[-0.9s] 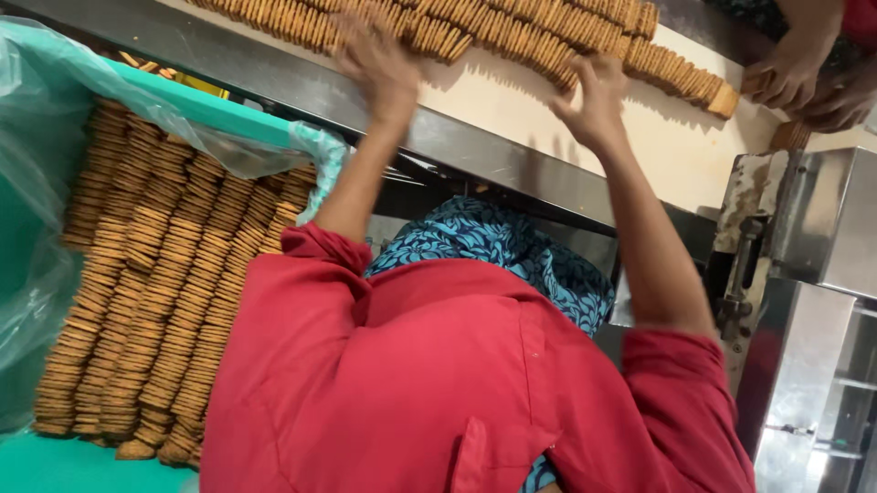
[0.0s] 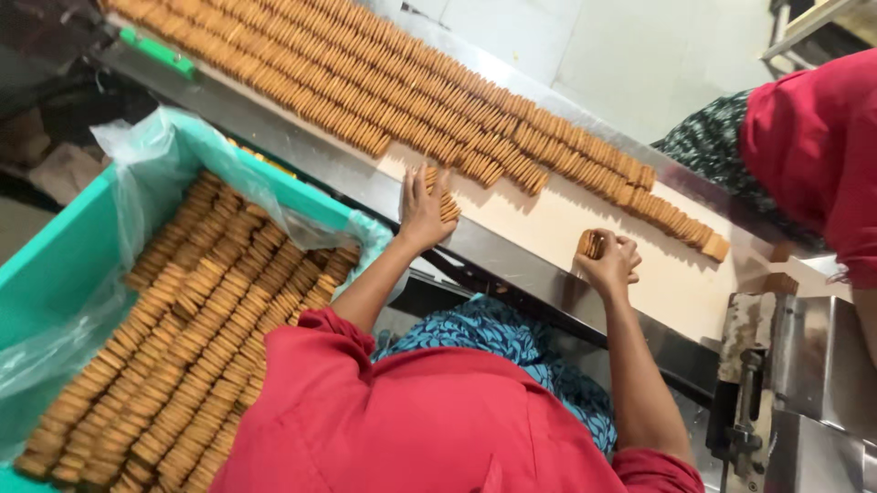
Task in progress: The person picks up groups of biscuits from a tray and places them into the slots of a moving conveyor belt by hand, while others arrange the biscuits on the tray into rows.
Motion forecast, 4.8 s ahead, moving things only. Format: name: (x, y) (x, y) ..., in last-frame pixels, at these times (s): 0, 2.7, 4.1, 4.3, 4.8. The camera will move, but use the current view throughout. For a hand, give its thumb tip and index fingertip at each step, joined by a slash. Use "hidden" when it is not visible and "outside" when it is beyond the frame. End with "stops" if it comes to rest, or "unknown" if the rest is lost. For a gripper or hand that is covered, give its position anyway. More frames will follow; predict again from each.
stack of biscuits: (593, 245) outside hidden hidden hidden
stack of biscuits: (441, 197) outside hidden hidden hidden
stack of biscuits: hidden hidden (537, 192) (517, 195) (542, 252)
left hand: (458, 221)/(445, 170) outside (583, 226)/(560, 174) (552, 221)/(529, 183) (555, 270)/(548, 226)
right hand: (573, 260)/(595, 234) outside (806, 432)/(815, 425) (801, 423)/(809, 412) (807, 442)/(815, 424)

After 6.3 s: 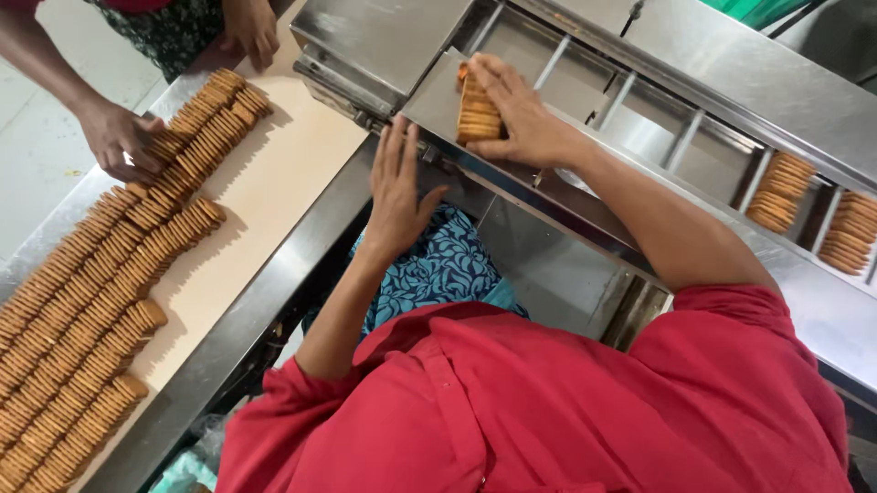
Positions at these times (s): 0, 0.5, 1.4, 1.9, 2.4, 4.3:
stack of biscuits: (478, 105) (587, 128) hidden hidden hidden hidden
stack of biscuits: hidden hidden (169, 359) (186, 347) (181, 339) (589, 112)
stack of biscuits: hidden hidden (238, 205) (306, 200) (339, 215) (659, 136)
left hand: (447, 191)/(414, 128) (388, 272)/(382, 236) (191, 345)/(118, 362) (204, 346)/(139, 343) (208, 333)/(136, 332) (473, 163)/(481, 129)

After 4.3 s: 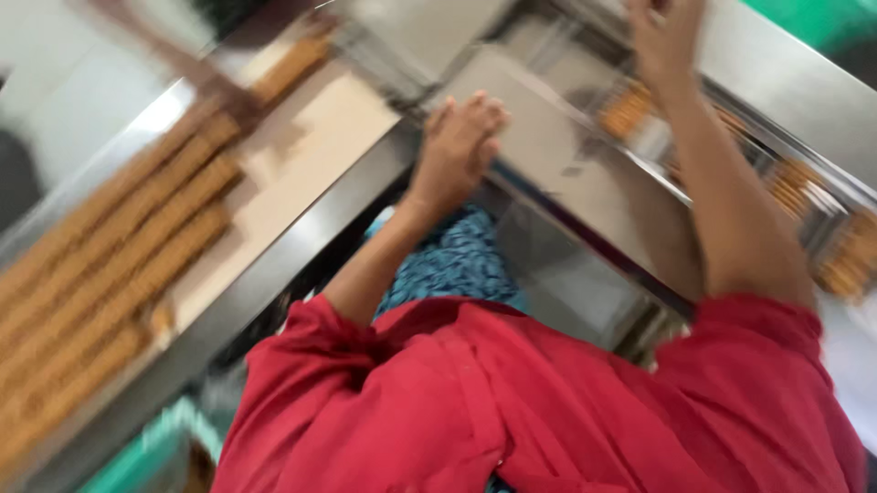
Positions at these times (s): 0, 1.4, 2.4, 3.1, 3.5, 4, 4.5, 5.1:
stack of biscuits: hidden (126, 335) (167, 333) (371, 153) (669, 94) (691, 175) hidden hidden
stack of biscuits: hidden (264, 249) (334, 212) (599, 104) (701, 120) hidden hidden hidden
stack of biscuits: hidden hidden hidden hidden hidden hidden (162, 321) (189, 310)
left hand: (492, 147)/(506, 112) (200, 283)/(121, 302) (238, 296)/(175, 278) (401, 167)/(325, 101) (637, 133)/(672, 34) (418, 199)/(413, 151) (196, 293)/(132, 294) (223, 296)/(153, 307)
right hand: outside/(640, 1) (305, 263)/(259, 257) (357, 235)/(327, 211) (586, 151)/(595, 91) (728, 101)/(769, 52) (503, 151)/(499, 139) (348, 160)/(340, 114) (351, 155)/(344, 116)

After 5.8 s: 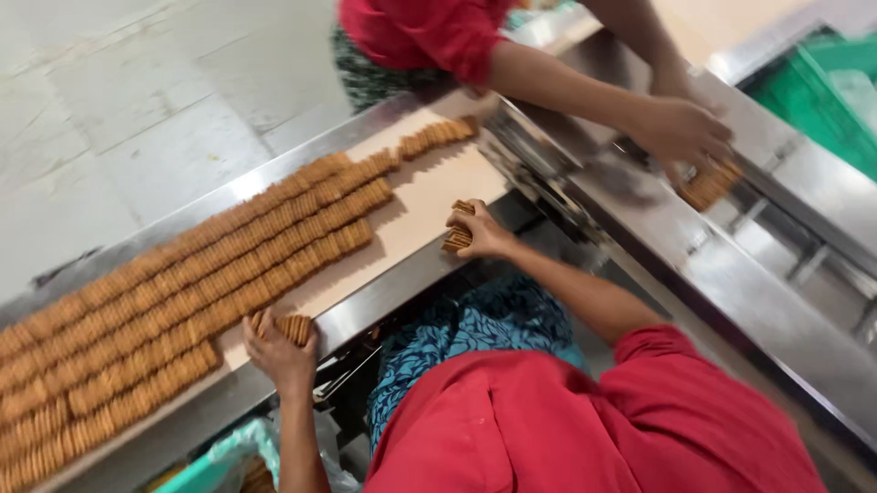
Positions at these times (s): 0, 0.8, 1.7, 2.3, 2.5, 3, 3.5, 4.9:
stack of biscuits: (285, 329) (682, 185) hidden hidden hidden hidden hidden hidden
stack of biscuits: (460, 227) outside hidden hidden hidden hidden hidden hidden
stack of biscuits: hidden hidden (234, 353) (259, 358) (298, 340) (542, 216) (800, 196) hidden
stack of biscuits: hidden hidden (396, 236) (440, 247) (494, 233) (757, 193) (757, 193) hidden
left hand: (315, 333)/(266, 313) (675, 227)/(709, 183) (420, 294)/(409, 270) (295, 348)/(244, 343) (319, 336)/(285, 320) (529, 239)/(511, 179) (734, 234)/(763, 171) (438, 281)/(398, 255)
right hand: (458, 256)/(447, 223) outside (465, 284)/(455, 262) (435, 268)/(433, 238) (499, 258)/(490, 220) (806, 165)/(811, 144) outside/(862, 136) (453, 215)/(455, 187)

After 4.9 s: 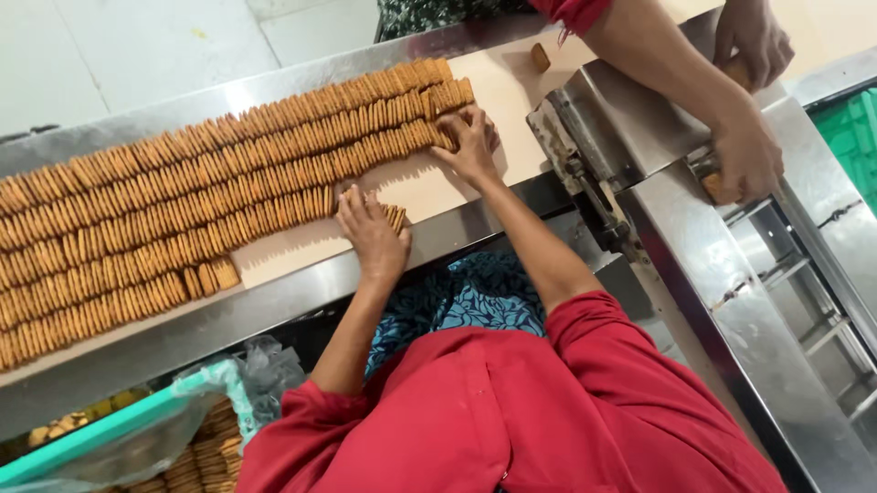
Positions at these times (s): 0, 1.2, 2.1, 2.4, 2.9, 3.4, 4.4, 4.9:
stack of biscuits: (382, 215) (673, 202) (855, 333) hidden hidden hidden hidden hidden
stack of biscuits: (456, 131) (851, 271) outside hidden hidden hidden hidden hidden
stack of biscuits: hidden hidden (250, 276) (230, 262) (239, 264) (284, 277) (825, 281) outside
stack of biscuits: hidden hidden (426, 125) (426, 125) (430, 132) (446, 149) (836, 298) hidden
left hand: (408, 226)/(369, 191) (621, 204)/(617, 139) (396, 229)/(359, 193) (252, 250)/(203, 234) (273, 256)/(199, 254) (317, 278)/(273, 254) (765, 296)/(817, 242) (629, 293)/(664, 273)
right hand: (435, 157)/(442, 127) (832, 276)/(840, 218) (576, 210)/(572, 184) (435, 159)/(445, 115) (411, 162)/(417, 123) (426, 173)/(436, 149) outside (736, 292)/(738, 272)

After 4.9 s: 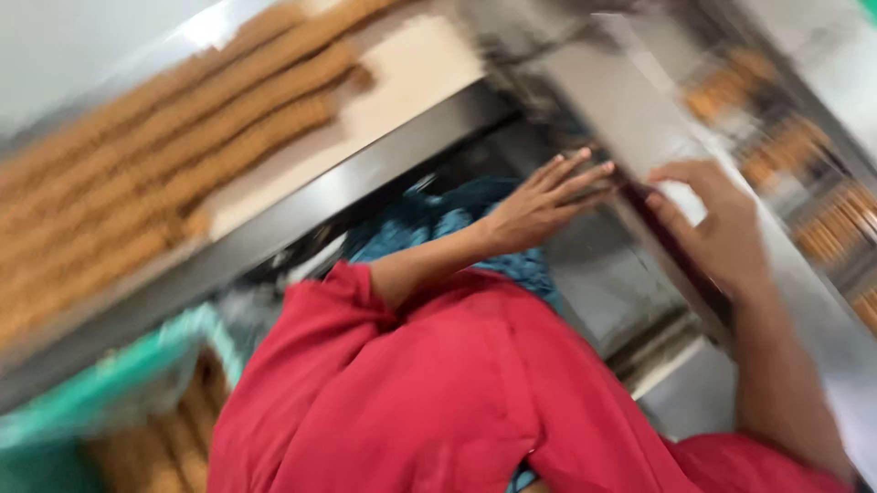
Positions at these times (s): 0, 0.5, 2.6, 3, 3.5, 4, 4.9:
stack of biscuits: hidden (189, 209) (776, 78) (776, 78) hidden hidden hidden
stack of biscuits: hidden (403, 72) (815, 152) (815, 152) hidden hidden hidden
stack of biscuits: hidden hidden hidden (354, 110) (386, 125) (428, 131) (829, 72)
stack of biscuits: hidden hidden hidden (409, 46) (440, 74) (507, 101) outside
left hand: (566, 215)/(599, 189) (227, 192)/(167, 178) (710, 118)/(757, 39) (483, 167)/(476, 141) (421, 143)/(378, 102) (443, 147)/(414, 102) (779, 109)/(844, 3)
right hand: (656, 201)/(660, 178) (414, 83)/(405, 54) outside (499, 113)/(488, 86) (432, 109)/(443, 51) (501, 128)/(500, 90) outside

